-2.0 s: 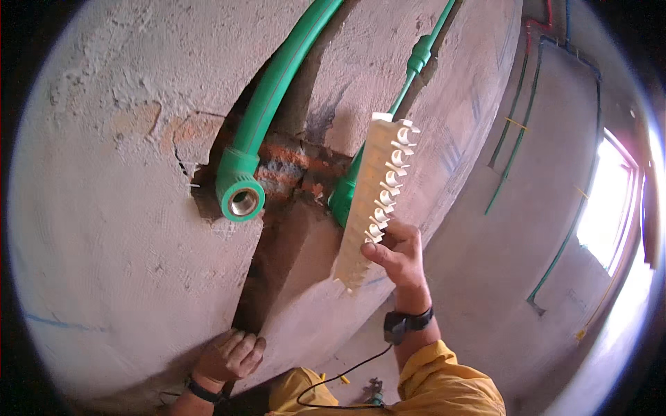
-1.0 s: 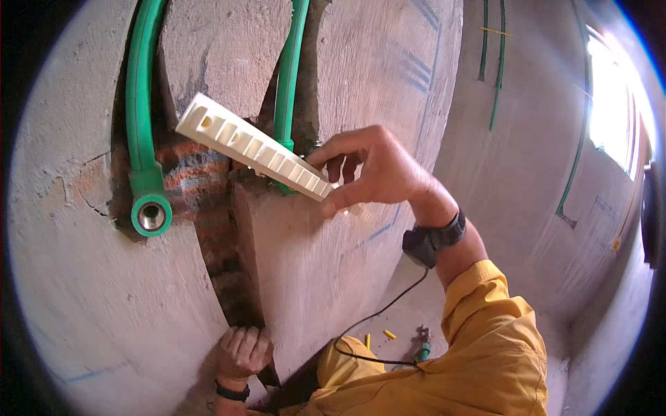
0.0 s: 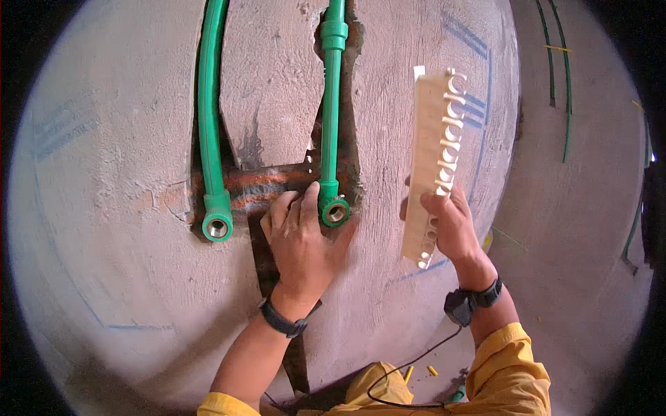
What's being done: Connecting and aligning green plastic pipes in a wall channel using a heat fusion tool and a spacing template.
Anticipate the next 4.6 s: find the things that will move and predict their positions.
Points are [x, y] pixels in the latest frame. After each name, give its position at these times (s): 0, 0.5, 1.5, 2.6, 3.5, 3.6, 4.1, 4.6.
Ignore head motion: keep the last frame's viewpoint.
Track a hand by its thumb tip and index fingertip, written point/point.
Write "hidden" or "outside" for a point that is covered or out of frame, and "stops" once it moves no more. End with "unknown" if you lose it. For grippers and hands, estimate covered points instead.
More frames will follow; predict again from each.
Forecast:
white plastic pipe clip strip: [433, 172] [431, 202] [381, 109] [396, 184] [367, 217] [369, 220] [370, 225] [294, 240]
green pipe with threaded elbow: [330, 130] [339, 127] [369, 123] [333, 122] [353, 117] stops
left hand: [352, 222]/[314, 187] [350, 214]/[317, 183] [381, 233]/[356, 200] [348, 206]/[311, 176] [336, 229]/[309, 199] [334, 238]/[295, 203] [308, 239]/[264, 210] [196, 272]/[162, 244]
right hand: [425, 198]/[407, 186] [422, 223]/[414, 209] [351, 155]/[350, 137] [416, 214]/[428, 188] [379, 234]/[376, 206] [377, 233]/[372, 208] [385, 235]/[379, 215] [379, 232]/[380, 214]

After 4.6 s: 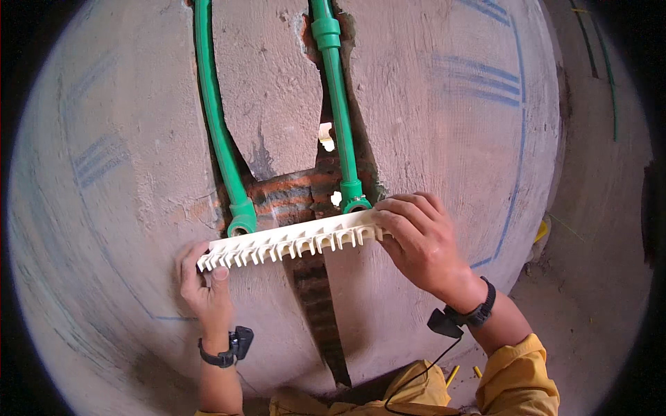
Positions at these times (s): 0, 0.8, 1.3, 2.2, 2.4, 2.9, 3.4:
white plastic pipe clip strip: [297, 239] [295, 239] [300, 237] [295, 226] [296, 230] stops
left hand: [217, 265]/[195, 243] [231, 254]/[226, 228] [228, 250]/[225, 226] [227, 242]/[225, 221] [231, 248]/[227, 228] stops
right hand: [384, 231]/[380, 213] [387, 231]/[370, 199] [385, 233]/[373, 206] [382, 218]/[376, 200] [383, 221]/[374, 204] stops

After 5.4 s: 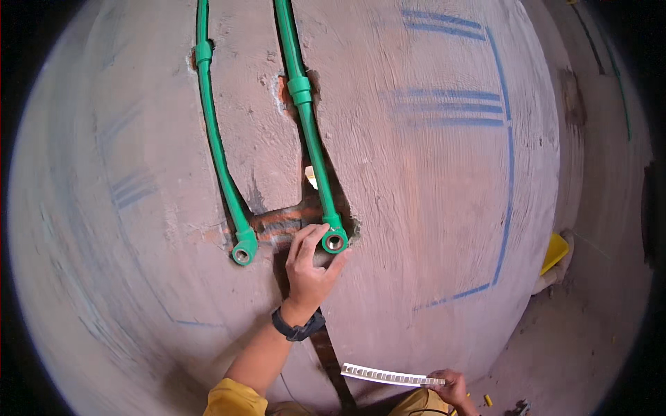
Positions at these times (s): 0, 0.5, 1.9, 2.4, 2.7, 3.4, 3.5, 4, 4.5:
white plastic pipe clip strip: [395, 378] [394, 377] [399, 379] [393, 381] [391, 383] [300, 270] stops
left hand: [346, 251]/[325, 227] [346, 251]/[323, 228] [344, 249]/[318, 230] [344, 252]/[323, 227] [319, 327]/[307, 309] [240, 282]/[236, 263] [238, 279]/[234, 261] stops
right hand: [425, 386]/[430, 379] [425, 385]/[427, 378] [427, 390]/[431, 386] [424, 390]/[428, 384] [423, 390]/[427, 383] [374, 267]/[369, 251] stops

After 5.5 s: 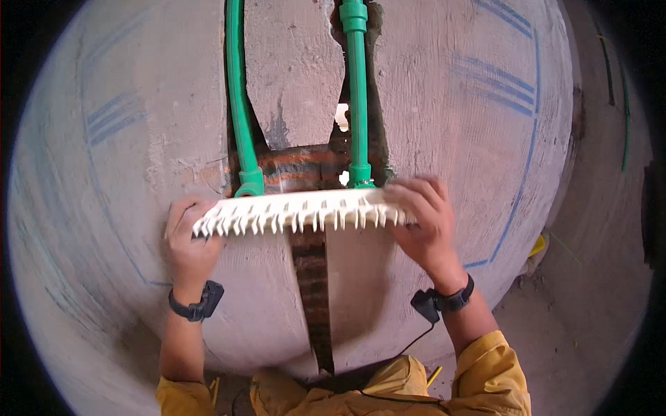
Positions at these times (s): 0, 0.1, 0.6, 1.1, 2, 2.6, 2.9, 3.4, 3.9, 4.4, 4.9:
white plastic pipe clip strip: [306, 210] [304, 204] [304, 205] [302, 206] [306, 207] [305, 206] [331, 253] [390, 335] [430, 253] [428, 227] [430, 219]
green pipe with threaded elbow: [358, 104] [358, 104] [358, 104] [358, 104] [358, 104] [358, 104] [358, 104] [360, 103] [361, 103] [375, 82] [377, 77]
left hand: [215, 225]/[210, 207] [222, 217]/[217, 197] [222, 220]/[224, 192] [226, 217]/[225, 192] [225, 217]/[227, 193] [224, 220]/[225, 192] [238, 268]/[221, 196] [366, 208]/[353, 177] [388, 218]/[351, 171] [394, 221]/[371, 190] [405, 215]/[377, 186]
right hand: [391, 221]/[390, 199] [389, 209]/[388, 182] [387, 212]/[379, 182] [388, 212]/[383, 183] [386, 209]/[380, 186] [388, 210]/[381, 184] [408, 243]/[410, 218] [410, 259]/[400, 262] [400, 137]/[386, 142] [345, 96]/[369, 132] [354, 93]/[372, 129]

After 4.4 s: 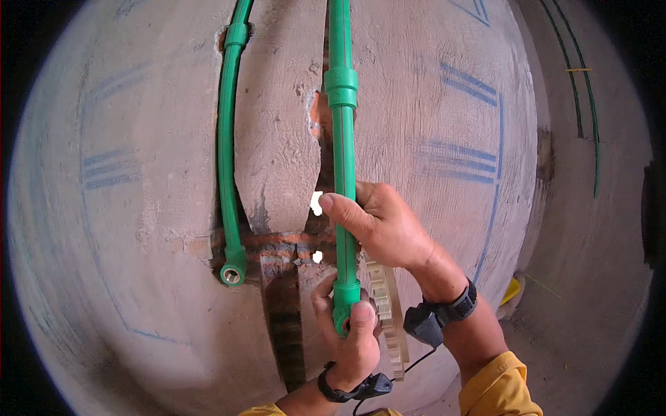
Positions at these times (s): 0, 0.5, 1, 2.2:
white plastic pipe clip strip: [387, 307] [388, 301] [399, 311] [390, 406]
green pipe with threaded elbow: [344, 192] [348, 189] [329, 191] [321, 191]
left hand: [358, 305]/[339, 274] [366, 301]/[345, 270] [347, 272]/[321, 250] [320, 265]/[294, 227]
right hand: [319, 199]/[339, 225] [327, 196]/[342, 223] [357, 216]/[367, 232] [419, 372]/[420, 376]

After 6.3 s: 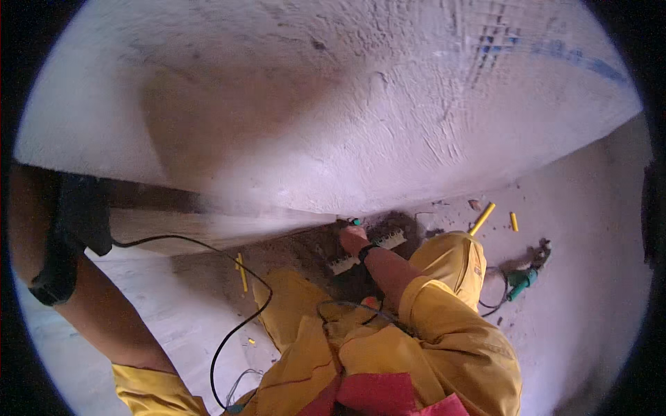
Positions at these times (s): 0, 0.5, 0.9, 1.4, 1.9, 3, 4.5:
right hand: [345, 238]/[348, 239] [326, 237]/[330, 222] [324, 239]/[324, 236] unknown

